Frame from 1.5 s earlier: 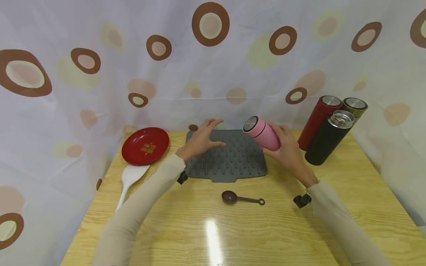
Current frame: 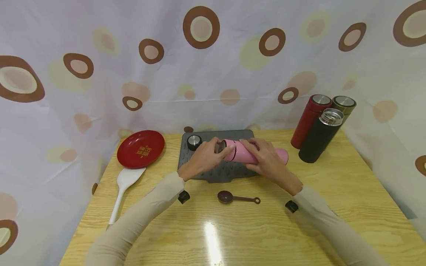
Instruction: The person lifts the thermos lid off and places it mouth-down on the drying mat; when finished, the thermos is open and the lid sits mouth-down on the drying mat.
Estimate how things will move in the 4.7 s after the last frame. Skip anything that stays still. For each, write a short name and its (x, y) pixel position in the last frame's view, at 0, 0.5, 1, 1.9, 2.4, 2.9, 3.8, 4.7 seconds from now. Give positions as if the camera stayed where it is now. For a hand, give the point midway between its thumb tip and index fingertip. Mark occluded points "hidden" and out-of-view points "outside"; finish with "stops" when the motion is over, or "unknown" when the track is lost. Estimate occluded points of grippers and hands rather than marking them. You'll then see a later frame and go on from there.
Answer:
pink thermos body: (259, 154) (258, 155) (257, 151) (259, 151) (262, 149) (280, 139) (286, 131) (287, 130)
pink thermos lid: (227, 149) (232, 151) (229, 145) (236, 145) (228, 145) (213, 133) (217, 142) (217, 142)
left hand: (233, 146) (241, 156) (240, 144) (240, 153) (236, 142) (222, 133) (225, 141) (224, 142)
right hand: (246, 153) (246, 152) (246, 150) (251, 150) (251, 150) (281, 130) (291, 126) (357, 109)

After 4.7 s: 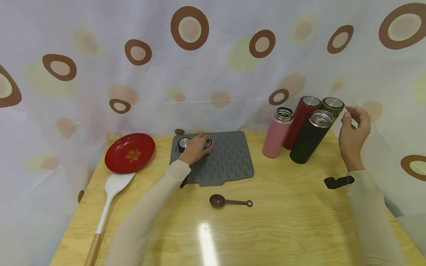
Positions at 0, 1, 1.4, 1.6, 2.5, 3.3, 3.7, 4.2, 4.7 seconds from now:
gold thermos body: (334, 117) (330, 126) (361, 110) (338, 126) (260, 164) (262, 160) (261, 162) (260, 156) (289, 149)
gold thermos lid: (332, 106) (337, 100) (378, 63) (334, 79) (226, 159) (224, 155) (230, 156) (216, 145) (215, 142)
left hand: (216, 144) (217, 141) (218, 128) (220, 126) (230, 150) (232, 147) (234, 160) (228, 141) (226, 142)
right hand: (345, 110) (329, 118) (356, 95) (330, 108) (248, 161) (248, 158) (250, 160) (255, 154) (288, 141)

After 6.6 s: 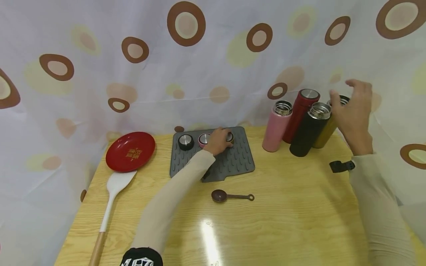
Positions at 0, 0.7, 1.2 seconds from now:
left hand: (236, 138) (226, 129) unknown
right hand: (332, 88) (305, 92) unknown

